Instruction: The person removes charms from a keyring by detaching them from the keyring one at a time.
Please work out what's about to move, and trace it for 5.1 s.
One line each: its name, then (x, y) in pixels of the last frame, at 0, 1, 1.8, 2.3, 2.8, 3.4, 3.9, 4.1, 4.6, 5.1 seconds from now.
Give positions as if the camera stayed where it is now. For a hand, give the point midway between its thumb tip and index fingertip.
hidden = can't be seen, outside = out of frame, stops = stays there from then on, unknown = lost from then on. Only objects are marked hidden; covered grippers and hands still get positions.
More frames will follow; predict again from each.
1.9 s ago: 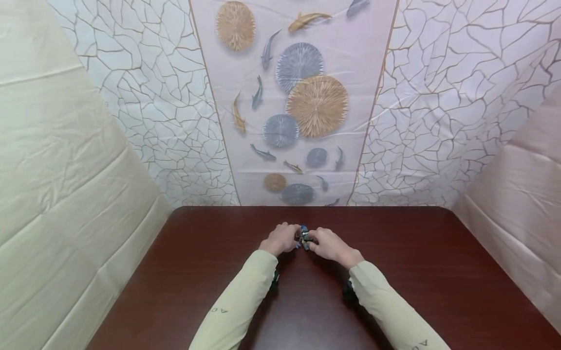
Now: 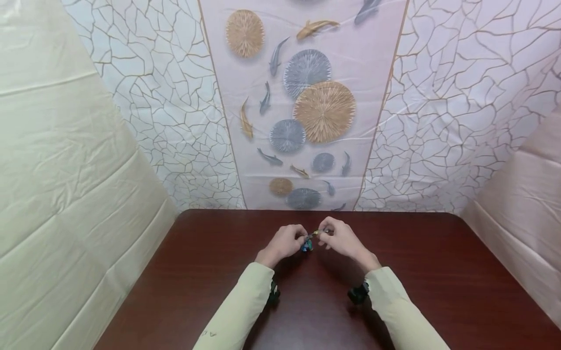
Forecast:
keyring with green and blue charms: (309, 243) (322, 247) (321, 244) (322, 245) (323, 248) (330, 252) (329, 259) (331, 263) (335, 260) (340, 262)
left hand: (312, 237) (324, 236) (326, 227) (328, 226) (331, 229) (331, 241) (332, 251) (333, 254) (338, 252) (341, 248)
right hand: (324, 231) (333, 225) (332, 237) (334, 237) (333, 243) (347, 242) stops

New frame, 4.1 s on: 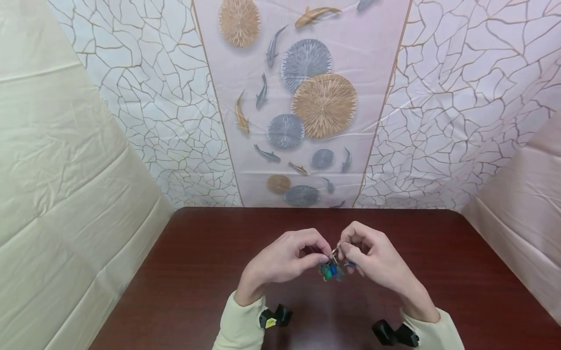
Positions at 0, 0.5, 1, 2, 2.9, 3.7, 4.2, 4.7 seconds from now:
small blue-grey figure charm: hidden hidden hidden (362, 247) (360, 251) (363, 258) (358, 261) (356, 261)
left hand: (333, 258) (339, 256) (342, 252) (340, 249) (339, 243) (336, 245) stops
right hand: (346, 245) (349, 244) (349, 243) (349, 246) (348, 248) (346, 256) (341, 261) (340, 262)

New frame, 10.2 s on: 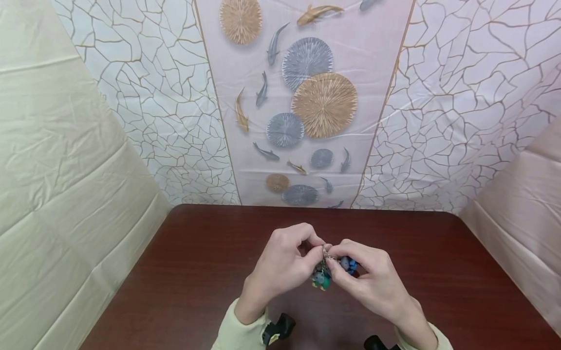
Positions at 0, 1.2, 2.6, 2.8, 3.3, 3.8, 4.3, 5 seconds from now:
keyring with green and blue charms: (322, 272) (324, 268) (311, 252) stops
small blue-grey figure charm: (348, 264) (349, 263) (358, 258) (364, 259) (375, 261) (389, 270) (399, 275) (403, 278)
left hand: (327, 248) (332, 240) (320, 230) (319, 230) (319, 228) (319, 228) (318, 230) (313, 231)
right hand: (332, 262) (332, 254) (344, 257) (351, 258) (363, 260) (382, 272) (392, 278) (398, 280)

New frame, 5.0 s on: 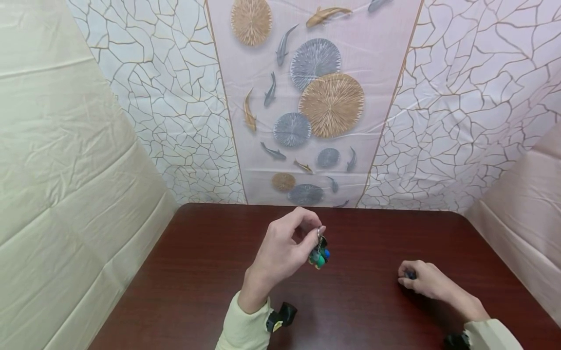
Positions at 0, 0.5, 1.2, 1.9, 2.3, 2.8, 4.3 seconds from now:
left hand: (323, 228) (325, 229) (330, 230) (333, 233) stops
right hand: (404, 278) (405, 271) (387, 251) (360, 246) (339, 248) (334, 253) (338, 241)

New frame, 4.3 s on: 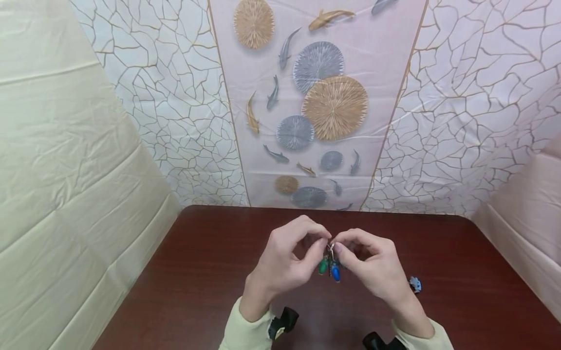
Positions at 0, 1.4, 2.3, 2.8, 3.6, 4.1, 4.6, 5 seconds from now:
keyring with green and blue charms: (330, 263) (346, 251) (354, 257) (352, 257) (350, 255) (347, 261) (342, 265) (340, 266)
left hand: (333, 241) (339, 248) (349, 248) (348, 249) (340, 249) (347, 243) stops
right hand: (340, 245) (353, 239) (360, 244) (357, 245) (355, 245) (357, 244) (352, 246) (351, 246)

